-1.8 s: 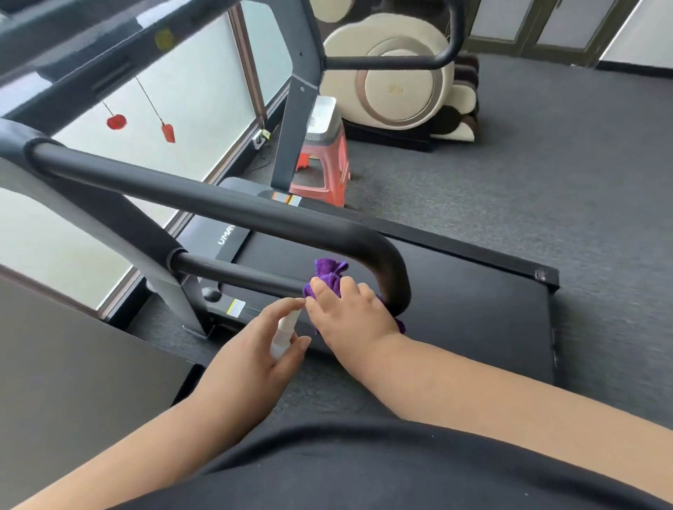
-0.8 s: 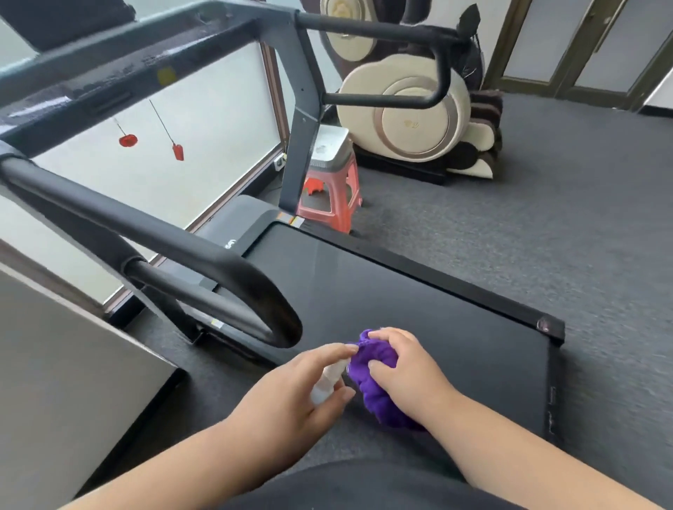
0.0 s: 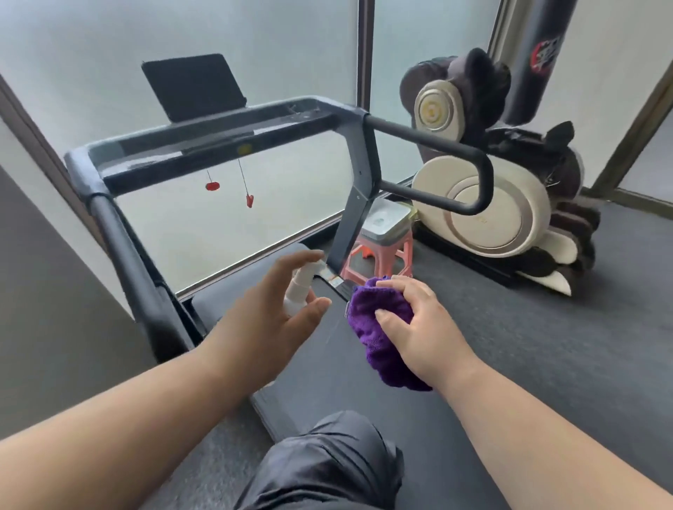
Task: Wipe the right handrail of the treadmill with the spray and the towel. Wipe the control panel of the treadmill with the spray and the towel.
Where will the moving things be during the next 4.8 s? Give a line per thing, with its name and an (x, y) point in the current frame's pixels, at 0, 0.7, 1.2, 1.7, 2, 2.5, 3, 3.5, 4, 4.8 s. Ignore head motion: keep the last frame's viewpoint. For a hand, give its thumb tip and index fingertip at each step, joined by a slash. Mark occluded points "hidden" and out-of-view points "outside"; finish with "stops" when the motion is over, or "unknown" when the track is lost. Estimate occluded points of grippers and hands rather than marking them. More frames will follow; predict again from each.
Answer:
small white spray bottle: (299, 290) (281, 142) (273, 111) (256, 100) (216, 100) (168, 111) (180, 113) (173, 117) (152, 127) (112, 131)
purple towel: (381, 332) (316, 136) (306, 102) (281, 96) (250, 99) (220, 125) (216, 136) (214, 138) (201, 143) (134, 157)
left hand: (326, 305)/(322, 263) (299, 146)/(285, 127) (289, 109)/(270, 104) (269, 105)/(253, 88) (229, 102)/(212, 89) (181, 116)/(168, 100) (193, 119)/(181, 102) (183, 119)/(169, 108) (161, 127)/(144, 120) (123, 132)/(105, 120)
right hand: (378, 313)/(371, 288) (314, 136)/(305, 116) (301, 102)/(292, 90) (277, 95)/(268, 86) (246, 99)/(237, 91) (219, 127)/(214, 122) (221, 140)/(208, 142) (220, 142)/(207, 145) (208, 144)/(196, 150) (136, 161)/(128, 169)

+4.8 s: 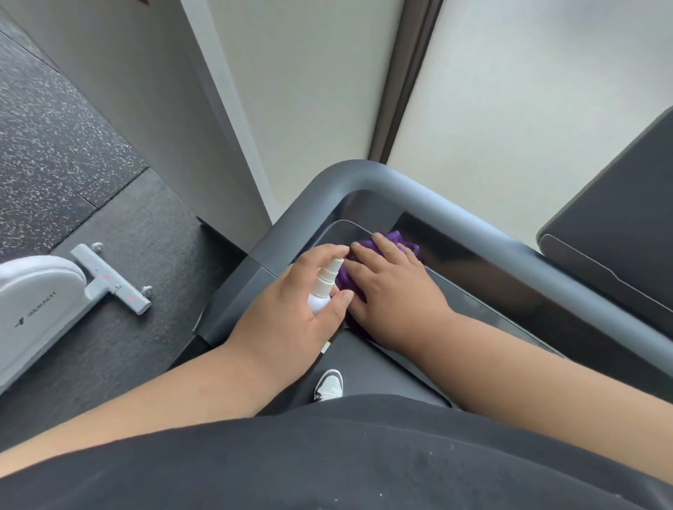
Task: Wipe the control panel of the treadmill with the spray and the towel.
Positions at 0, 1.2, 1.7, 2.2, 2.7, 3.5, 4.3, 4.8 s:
small white spray bottle: (323, 288) (293, 293) (427, 316) (601, 417) outside outside (634, 475) (368, 347)
purple towel: (370, 265) (354, 233) (455, 292) (596, 407) outside outside (627, 437) (439, 307)
left hand: (345, 295)/(347, 255) (317, 300)/(319, 264) (448, 334)/(463, 293) (606, 437)/(656, 416) outside outside (625, 484)/outside (387, 361)/(408, 325)
right hand: (347, 291)/(347, 265) (325, 258)/(331, 244) (416, 321)/(412, 290) (581, 417)/(588, 386) outside outside (603, 447)/(614, 408) (411, 322)/(425, 287)

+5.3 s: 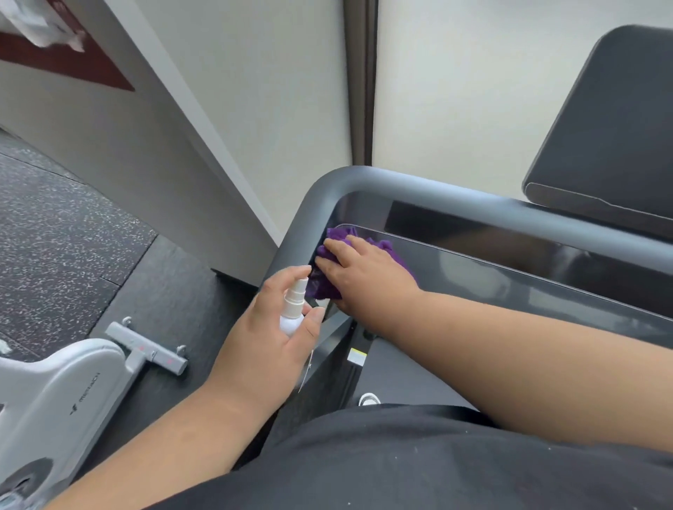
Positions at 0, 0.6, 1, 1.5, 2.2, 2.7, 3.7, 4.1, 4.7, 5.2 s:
small white spray bottle: (292, 309) (377, 259) (445, 275) (611, 324) outside outside outside outside outside outside
purple towel: (342, 259) (393, 358) (462, 388) (620, 448) outside outside outside outside outside outside
left hand: (318, 315)/(312, 275) (387, 277)/(388, 242) (456, 290)/(460, 251) (612, 345)/(629, 304) outside outside outside outside outside outside
right hand: (331, 301)/(317, 256) (406, 395)/(379, 353) (462, 420)/(436, 374) (627, 484)/(596, 423) outside outside outside outside outside outside

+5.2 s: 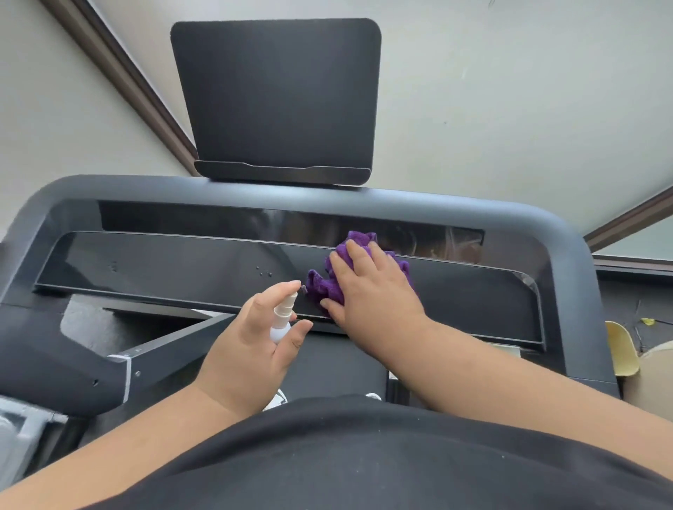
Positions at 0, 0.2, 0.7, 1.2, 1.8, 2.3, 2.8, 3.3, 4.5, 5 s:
small white spray bottle: (282, 319) (262, 323) (211, 318) (113, 303) (65, 308) (45, 315) outside outside outside outside
purple towel: (349, 271) (374, 282) (264, 261) (233, 266) (232, 263) (141, 257) (80, 263) (110, 270) (72, 270) (66, 254)
left hand: (309, 325)/(297, 286) (285, 328)/(276, 286) (234, 325)/(228, 285) (133, 307)/(131, 269) (83, 313)/(87, 277) (67, 315)/(65, 280) (3, 333)/outside outside outside (11, 301)/(8, 270)
right hand: (322, 301)/(339, 253) (355, 313)/(371, 267) (236, 292)/(247, 254) (212, 290)/(233, 249) (206, 283)/(241, 241) (120, 286)/(145, 237) (54, 285)/(74, 245) (111, 288)/(107, 259) (48, 300)/(75, 265) (51, 284)/(60, 251)

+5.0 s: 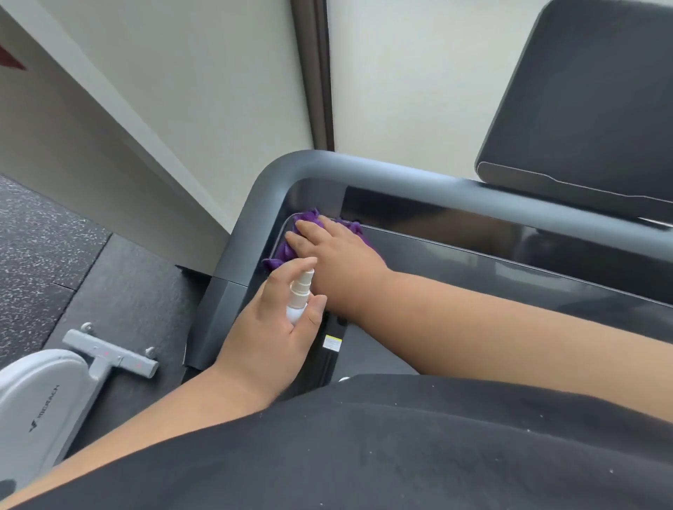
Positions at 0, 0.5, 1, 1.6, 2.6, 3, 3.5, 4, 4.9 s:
small white spray bottle: (299, 299) (357, 303) (447, 319) (582, 335) outside outside outside (570, 422) (281, 382)
purple towel: (305, 240) (437, 270) (529, 297) (560, 284) outside outside outside (596, 319) (384, 283)
left hand: (322, 302)/(316, 265) (376, 311)/(377, 269) (466, 333)/(478, 292) (600, 352)/(624, 314) outside outside outside (587, 428)/(604, 383) (309, 385)/(298, 338)
right hand: (295, 273)/(290, 234) (416, 293)/(431, 259) (512, 306)/(526, 275) (525, 318)/(525, 271) outside outside outside (595, 327)/(591, 295) (389, 302)/(381, 259)

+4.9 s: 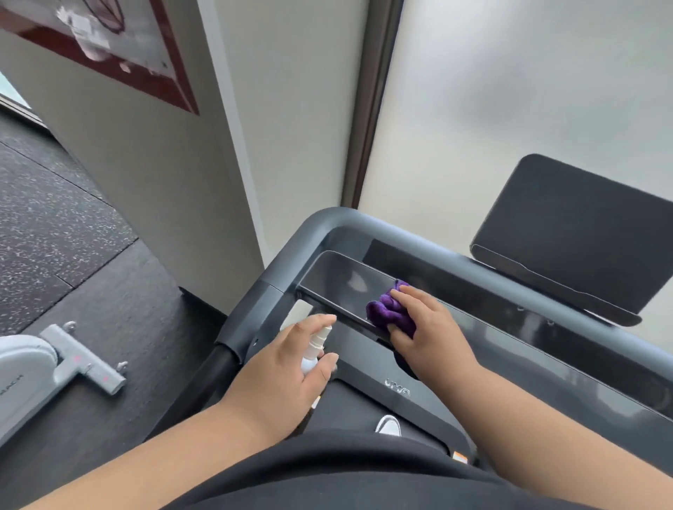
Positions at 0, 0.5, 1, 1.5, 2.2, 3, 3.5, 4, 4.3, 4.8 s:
small white spray bottle: (312, 351) (271, 280) (291, 254) (291, 269) (292, 294) (222, 354) (209, 344) (240, 331) (263, 308) (276, 281)
purple towel: (391, 313) (310, 271) (329, 291) (342, 298) (333, 214) (284, 235) (235, 301) (224, 308) (302, 231) (259, 265)
left hand: (331, 360)/(333, 320) (281, 289)/(272, 261) (298, 261)/(290, 239) (353, 226)/(352, 210) (311, 295)/(300, 266) (242, 343)/(224, 319) (221, 339)/(212, 313) (248, 320)/(243, 300) (271, 304)/(266, 284) (282, 280)/(280, 258)
right hand: (393, 328)/(392, 294) (314, 294)/(311, 261) (340, 324)/(326, 284) (349, 322)/(331, 279) (336, 220)/(333, 196) (284, 248)/(280, 237) (240, 318)/(233, 301) (233, 360)/(215, 341) (301, 233)/(294, 223) (270, 292)/(259, 281)

